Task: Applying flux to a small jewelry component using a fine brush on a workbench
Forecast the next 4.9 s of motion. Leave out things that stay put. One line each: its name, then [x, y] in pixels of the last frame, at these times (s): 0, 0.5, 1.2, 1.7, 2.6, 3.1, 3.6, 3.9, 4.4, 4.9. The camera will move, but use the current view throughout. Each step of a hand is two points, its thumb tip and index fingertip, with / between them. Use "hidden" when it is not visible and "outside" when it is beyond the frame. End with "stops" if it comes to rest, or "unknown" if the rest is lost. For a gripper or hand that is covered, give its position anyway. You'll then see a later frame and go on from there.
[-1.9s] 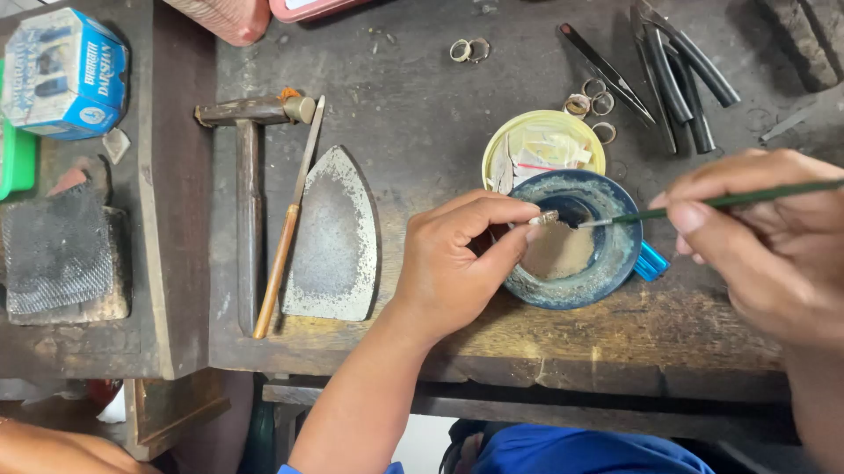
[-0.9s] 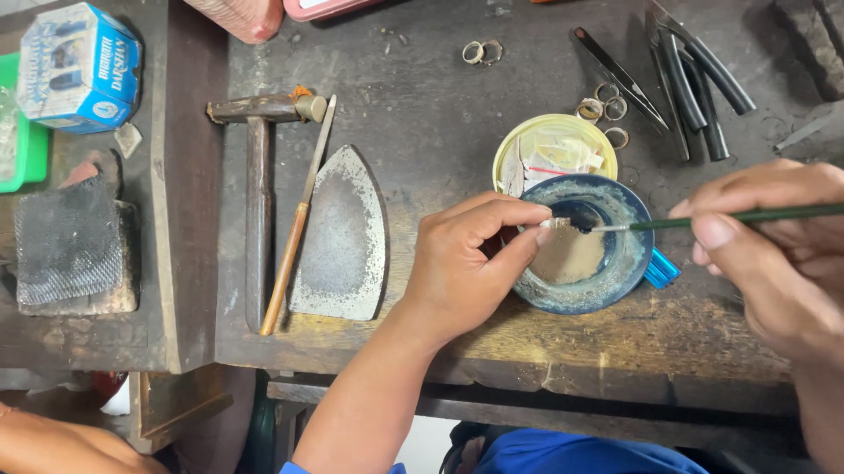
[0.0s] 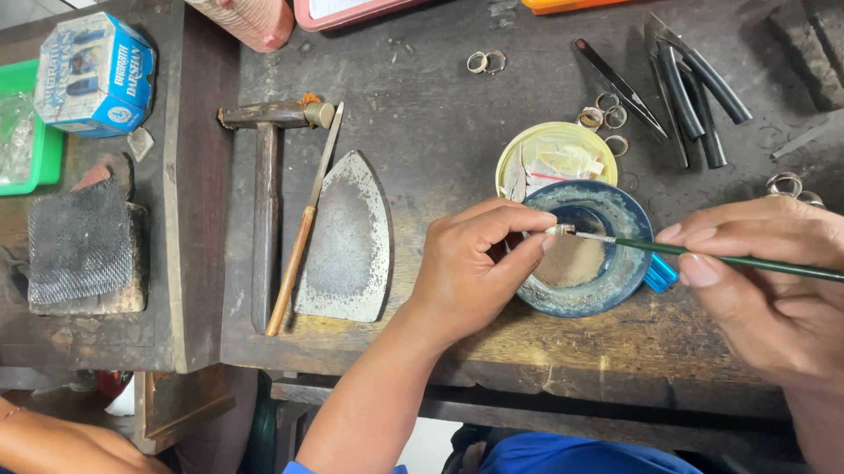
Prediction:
small silver ring: [562, 229] [558, 225] [533, 215] [510, 201] [525, 212] [546, 225] [545, 226] [544, 228] [544, 227] [539, 224]
fine green-handled brush: [732, 259] [730, 213] [702, 196] [686, 195] [710, 204] [720, 247] [717, 255] [715, 259] [720, 214] [701, 195]
left hand: [549, 234]/[552, 225] [549, 237]/[548, 230] [520, 217]/[529, 214] [494, 203]/[507, 201] [518, 213]/[526, 203] [537, 223]/[544, 209] [538, 224]/[545, 210] [538, 225]/[545, 211] [536, 225]/[542, 214] [531, 222]/[539, 215]
right hand: [691, 256]/[696, 241] [644, 245]/[638, 250] [649, 197]/[645, 197] [638, 200]/[636, 193] [671, 203]/[670, 195] [670, 251]/[682, 233] [663, 256]/[665, 237] [662, 259]/[660, 240] [681, 216]/[674, 213] [636, 202]/[636, 197]

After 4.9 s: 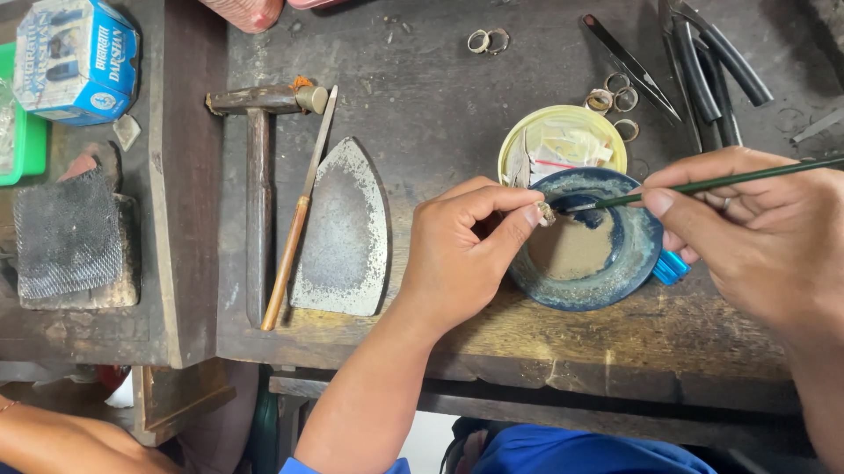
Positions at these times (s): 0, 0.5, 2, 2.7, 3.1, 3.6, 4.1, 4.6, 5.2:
fine green-handled brush: [719, 182] [727, 189] [732, 245] [735, 192] [731, 178] [739, 174] [754, 210] [738, 239] [744, 233]
right hand: [649, 189]/[649, 184] [679, 189]/[670, 188] [689, 248]/[680, 232] [660, 207]/[662, 214] [671, 182]/[668, 189] [673, 180]/[675, 187] [733, 204]/[718, 209] [683, 240]/[686, 227] [700, 231]/[698, 221]

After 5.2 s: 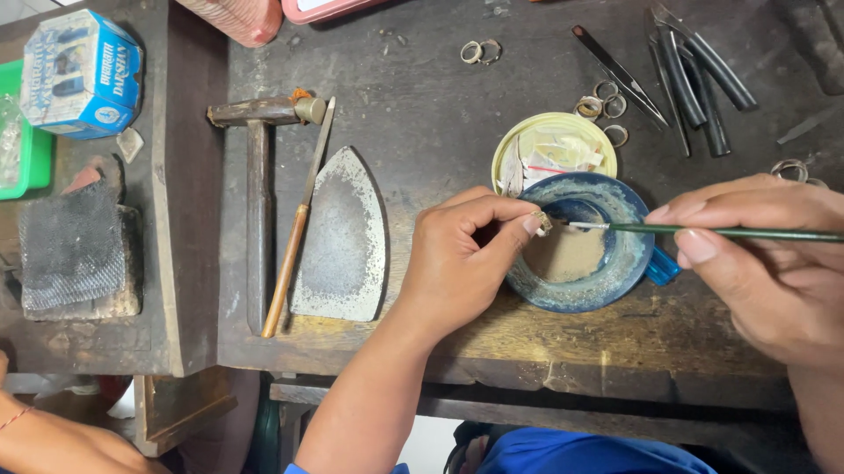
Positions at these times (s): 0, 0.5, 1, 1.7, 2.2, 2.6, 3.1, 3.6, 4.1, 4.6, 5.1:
fine green-handled brush: [725, 232] [730, 179] [752, 182] [796, 254] [775, 257] [767, 259] [788, 266] [777, 270] [796, 275] [790, 275] [763, 170]
left hand: [534, 221]/[541, 219] [529, 228]/[530, 240] [531, 229]/[528, 243] [531, 235]/[532, 243] [533, 232]/[534, 244] [534, 232]/[534, 246] [532, 232]/[536, 244] [532, 233]/[532, 245] [533, 233]/[533, 244] [533, 232]/[537, 244] [532, 225]/[544, 218]
right hand: [685, 231]/[682, 221] [662, 187]/[655, 205] [683, 183]/[676, 199] [688, 240]/[687, 237] [674, 246]/[671, 237] [668, 242]/[667, 237] [669, 244]/[665, 239] [672, 243]/[665, 243] [671, 248]/[666, 243] [668, 248]/[664, 243] [670, 193]/[667, 204]

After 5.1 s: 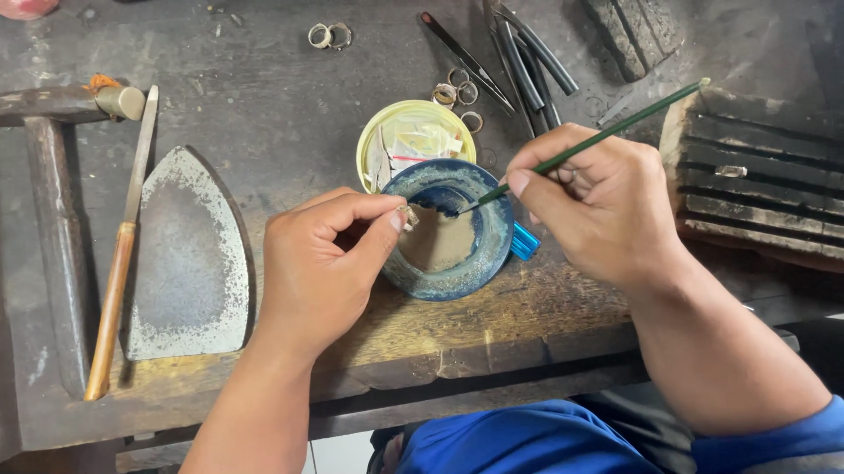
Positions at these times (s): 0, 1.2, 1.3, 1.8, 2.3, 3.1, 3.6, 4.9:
fine green-handled brush: [584, 145] [583, 142] [584, 141] [624, 214] [614, 219] [612, 226] [604, 133] [606, 211]
left hand: [395, 216]/[406, 207] [402, 225]/[409, 213] [403, 225]/[410, 213] [413, 225]/[420, 217] [410, 226]/[420, 222] [407, 228]/[417, 220] [402, 229]/[413, 215] [402, 229]/[418, 225]
right hand: [516, 172]/[514, 183] [522, 171]/[515, 185] [522, 172]/[515, 186] [530, 222]/[535, 210] [517, 223]/[518, 215] [516, 230]/[520, 222] [523, 163]/[523, 172] [516, 219]/[518, 201]

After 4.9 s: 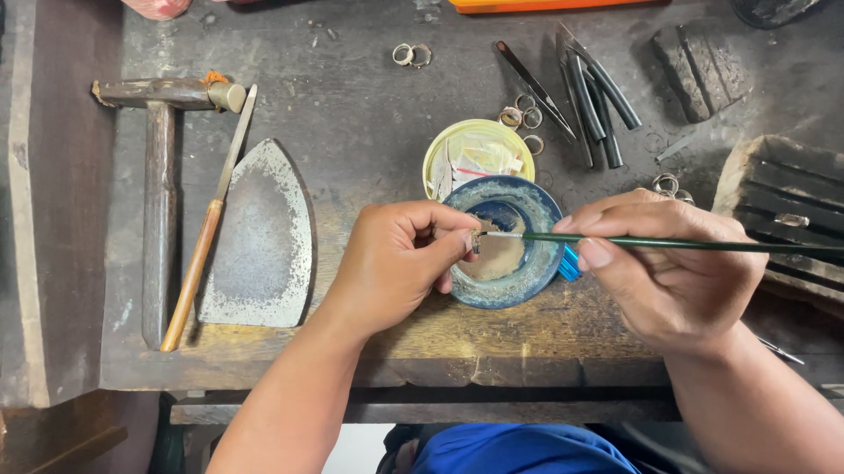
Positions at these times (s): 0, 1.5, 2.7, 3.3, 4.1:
fine green-handled brush: [670, 244] [652, 177] [667, 255] [642, 203] [646, 182]
left hand: [464, 238]/[477, 236] [463, 241]/[472, 251] [463, 236]/[474, 236] [456, 234]/[466, 241] [458, 237]/[464, 249]
right hand: [581, 241]/[583, 225] [577, 199]/[575, 205] [576, 242]/[578, 240] [565, 232]/[565, 232] [565, 194]/[566, 203]

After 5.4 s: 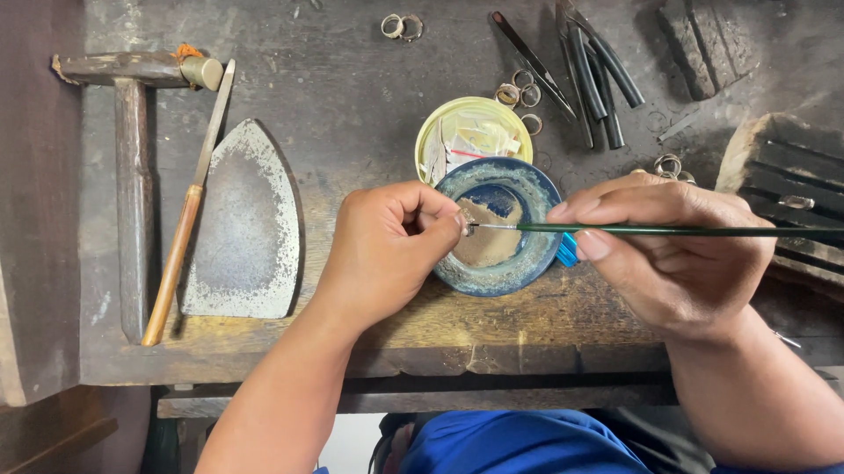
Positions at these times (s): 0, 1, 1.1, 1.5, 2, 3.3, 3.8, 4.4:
small silver ring: [466, 222] [465, 223] [465, 223] [472, 226] [482, 218] [470, 225] [472, 209] [470, 197]
fine green-handled brush: [673, 230] [674, 228] [681, 226] [635, 248] [579, 228] [630, 191] [626, 177] [662, 156]
left hand: [454, 219]/[457, 234] [456, 219]/[459, 231] [456, 218]/[460, 230] [464, 218]/[469, 212] [471, 213]/[479, 199] [467, 227]/[468, 194] [468, 221]/[462, 205] [465, 208]/[462, 196]
right hand: [580, 231]/[580, 215] [588, 229]/[587, 214] [602, 225]/[605, 211] [572, 220]/[551, 195] [547, 219]/[514, 195] [605, 198]/[576, 172] [557, 216]/[556, 217] [575, 174]/[578, 183]

